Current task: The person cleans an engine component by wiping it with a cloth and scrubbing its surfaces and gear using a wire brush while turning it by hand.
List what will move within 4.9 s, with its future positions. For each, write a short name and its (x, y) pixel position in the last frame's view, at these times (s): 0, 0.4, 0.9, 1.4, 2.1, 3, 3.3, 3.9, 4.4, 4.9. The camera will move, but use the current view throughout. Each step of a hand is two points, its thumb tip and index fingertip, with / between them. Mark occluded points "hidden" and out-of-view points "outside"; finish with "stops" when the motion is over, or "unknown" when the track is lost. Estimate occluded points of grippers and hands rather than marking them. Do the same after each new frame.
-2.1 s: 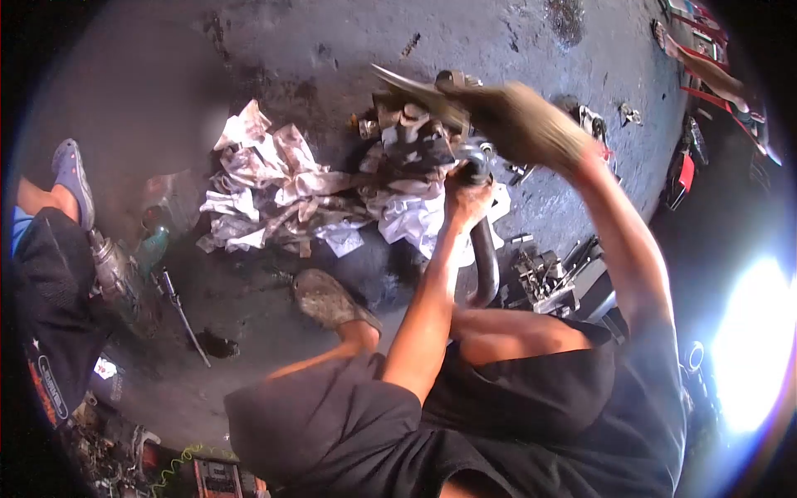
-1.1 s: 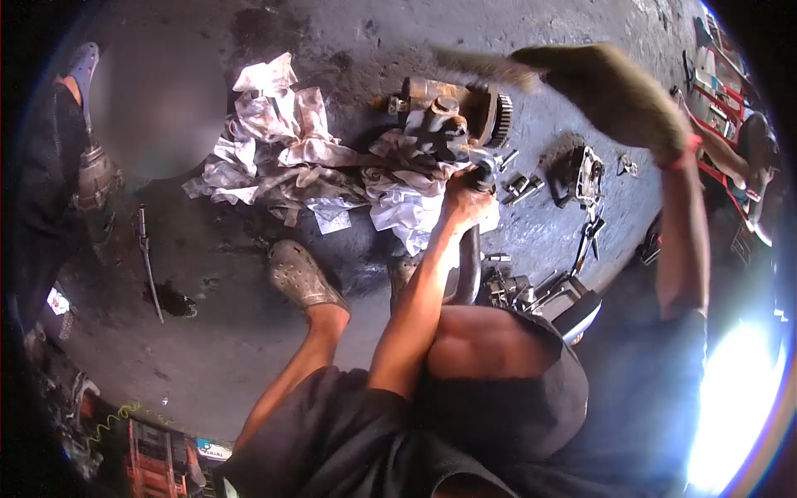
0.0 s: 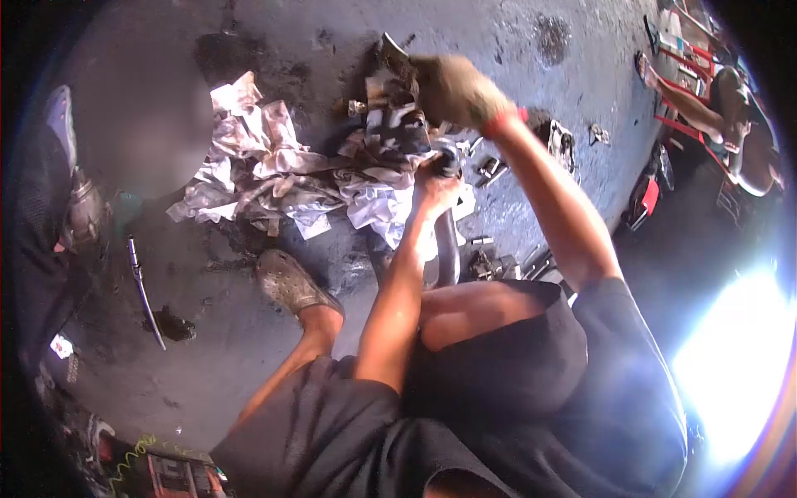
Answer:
wire brush: (398, 57) (415, 57) (436, 101) (444, 74) (444, 74) (429, 75) (428, 77) (439, 63) (379, 54) (394, 81)
geared engine pump with black hose: (398, 122) (405, 113) (407, 111) (403, 109) (402, 111) (398, 110) (399, 106) (412, 111) (398, 113) (404, 110)
right hand: (431, 98)/(419, 78) (446, 79)/(434, 69) (462, 113)/(453, 98) (436, 123)/(445, 112) (448, 117)/(449, 106) (429, 109)/(431, 99) (435, 121)/(431, 108) (455, 100)/(422, 76) (399, 90)/(410, 81) (382, 103)/(383, 99)

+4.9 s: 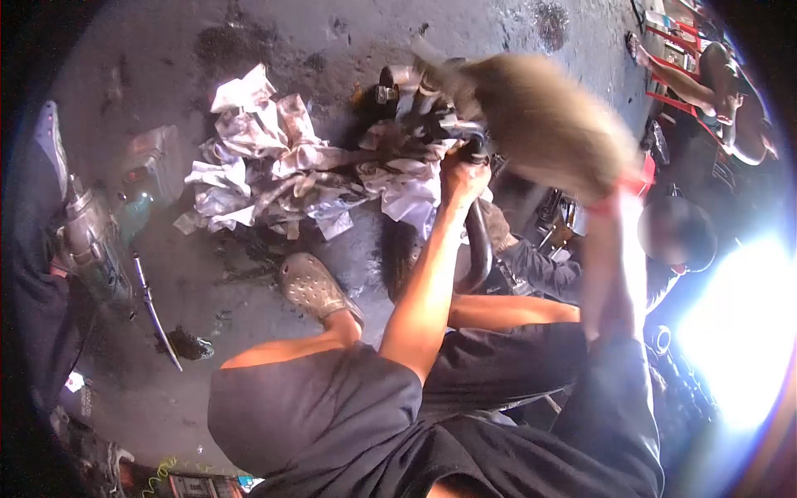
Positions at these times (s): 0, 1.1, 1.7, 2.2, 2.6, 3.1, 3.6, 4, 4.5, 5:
wire brush: (438, 68) (528, 50) (633, 190) (588, 155) (598, 166) (594, 169) (612, 129) (565, 135) (534, 113) (516, 50)
geared engine pump with black hose: (421, 100) (436, 92) (495, 73) (517, 89) (521, 94) (519, 102) (487, 92) (481, 95) (419, 97) (427, 93)
left hand: (481, 160)/(476, 155) (477, 166)/(468, 168) (532, 116)/(520, 118) (516, 92)/(507, 99) (519, 98)/(510, 106) (517, 137)/(497, 141) (496, 148)/(472, 127) (499, 162)/(482, 158) (471, 176)/(465, 172) (483, 167)/(473, 176)
right hand: (429, 91)/(425, 87) (551, 74)/(542, 51) (637, 212)/(643, 190) (585, 183)/(585, 166) (601, 184)/(597, 169) (598, 187)/(592, 170) (603, 162)/(591, 135) (567, 174)/(563, 152) (568, 173)/(560, 143) (538, 103)/(523, 71)

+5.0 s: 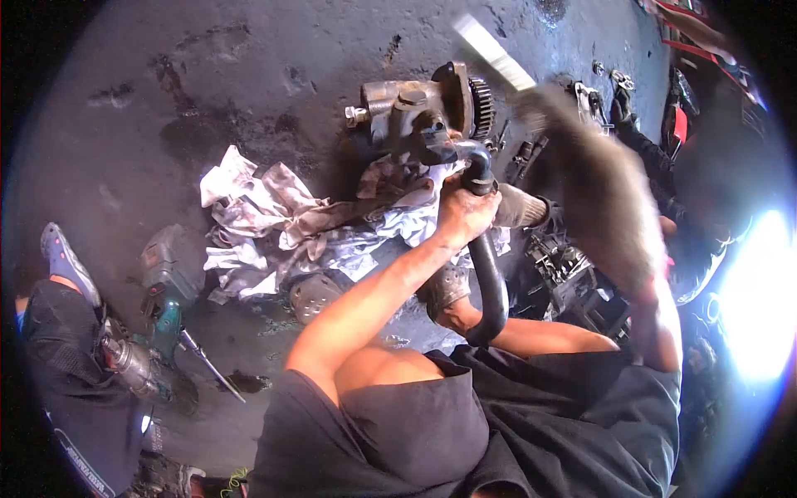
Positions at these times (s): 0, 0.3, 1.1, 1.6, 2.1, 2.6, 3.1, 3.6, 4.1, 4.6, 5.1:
wire brush: (501, 65) (522, 50) (502, 83) (526, 138) (532, 144) (488, 126) (520, 152) (490, 124) (516, 129) (505, 105) (419, 90)
geared engine pump with black hose: (421, 117) (420, 109) (414, 113) (414, 120) (410, 125) (399, 126) (403, 120) (398, 122) (406, 121) (407, 127) (397, 138)
left hand: (498, 191)/(489, 203) (506, 180)/(505, 185) (502, 189)/(500, 197) (500, 192)/(490, 199) (490, 200)/(483, 202) (486, 195)/(479, 200) (480, 203)/(473, 205) (480, 202)/(473, 202) (484, 206)/(472, 200) stops
right hand: (542, 137)/(516, 94) (560, 108)/(541, 70) (548, 130)/(523, 99) (590, 179)/(572, 145) (576, 175)/(562, 150) (525, 155)/(505, 127) (565, 171)/(545, 151) (532, 150)/(510, 129) (551, 152)/(532, 138) (510, 128)/(489, 113) (483, 102)/(459, 86)

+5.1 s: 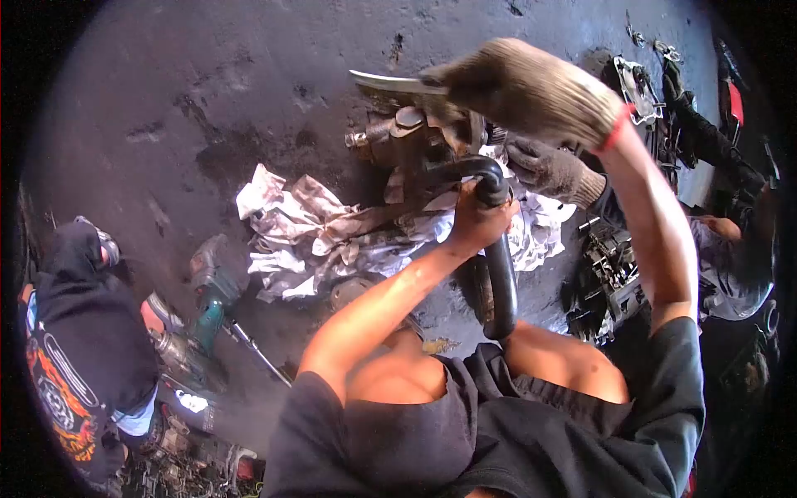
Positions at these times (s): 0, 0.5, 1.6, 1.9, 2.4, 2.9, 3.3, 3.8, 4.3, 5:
wire brush: (405, 91) (384, 78) (376, 86) (401, 31) outside (424, 78) (409, 83) (394, 71) (402, 84) (398, 60)
geared engine pump with black hose: (417, 139) (437, 133) (455, 115) (453, 107) (443, 108) (432, 132) (449, 121) (444, 110) (427, 113) (430, 102)
left hand: (518, 204)/(509, 202) (518, 203)/(511, 205) (523, 202)/(519, 200) (525, 196)/(526, 204) (532, 199)/(527, 196) (518, 213)/(507, 204) (516, 201)/(503, 197) (526, 194)/(517, 203) (534, 183)/(528, 192) (534, 176)/(527, 195)
right hand: (478, 91)/(450, 77) (442, 82)/(414, 68) (425, 45)/(406, 42) (423, 68)/(396, 64) (554, 0)/outside (482, 128)/(471, 108) (432, 92)/(451, 67) (399, 82)/(438, 54) (407, 67)/(443, 65) (399, 70)/(434, 44)

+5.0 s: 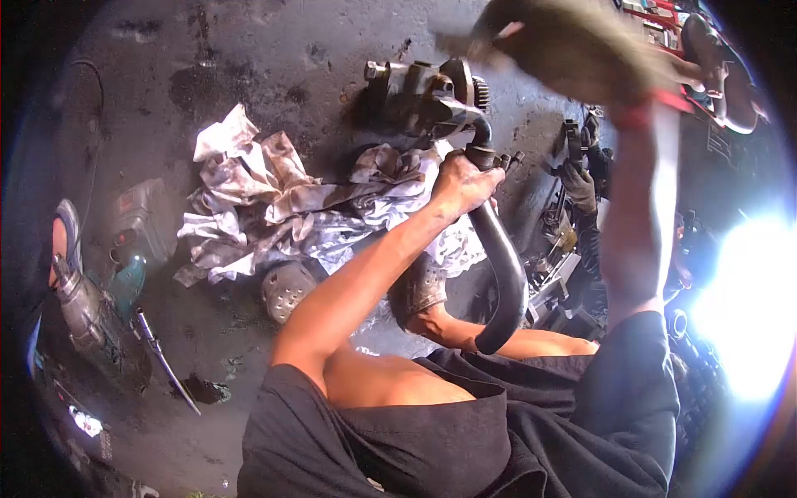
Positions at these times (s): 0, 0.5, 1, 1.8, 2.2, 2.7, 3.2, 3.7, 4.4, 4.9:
wire brush: (471, 47) (446, 59) (491, 29) (629, 168) (655, 214) (536, 237) (514, 208) (488, 193) (477, 79) (446, 67)
geared engine pump with black hose: (426, 97) (427, 98) (421, 96) (428, 92) (486, 102) (557, 115) (457, 31) outside (471, 2) outside
left hand: (500, 171)/(489, 187) (502, 178)/(491, 185) (500, 172)/(491, 185) (495, 162)/(477, 152) (509, 182)/(515, 138) outside outside outside outside outside
right hand: (476, 53)/(496, 49) (472, 57)/(473, 47) (523, 34)/(509, 40) (621, 88)/(602, 71) (649, 252)/(650, 231) (551, 272)/(546, 249) (541, 250)/(535, 228) (519, 235)/(516, 224) (466, 134)/(492, 99) (441, 144)/(465, 93)

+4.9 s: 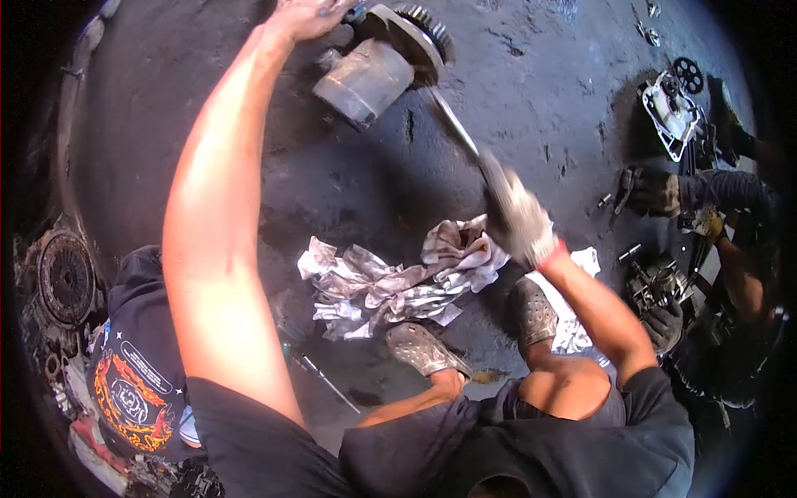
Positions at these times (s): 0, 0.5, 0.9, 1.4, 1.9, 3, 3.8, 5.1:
wire brush: (453, 122) (400, 31) (375, 23) (343, 11) (340, 28) (307, 25) (244, 83) (226, 42)
geared engine pump with black hose: (380, 67) (377, 66) (377, 65) (368, 71) (344, 86) (344, 87) (351, 83) (358, 78)
left hand: outside outside outside (339, 1)/outside (267, 46)/(267, 31) (392, 113)/(289, 76) (389, 114)/(287, 76) (392, 131)/(304, 93)
right hand: (490, 207)/(483, 149) (465, 146)/(448, 73) (448, 114)/(418, 47) (418, 51)/(379, 20) (400, 51)/(381, 40) (352, 68)/(347, 55) (302, 131)/(294, 111) (292, 66)/(280, 48)

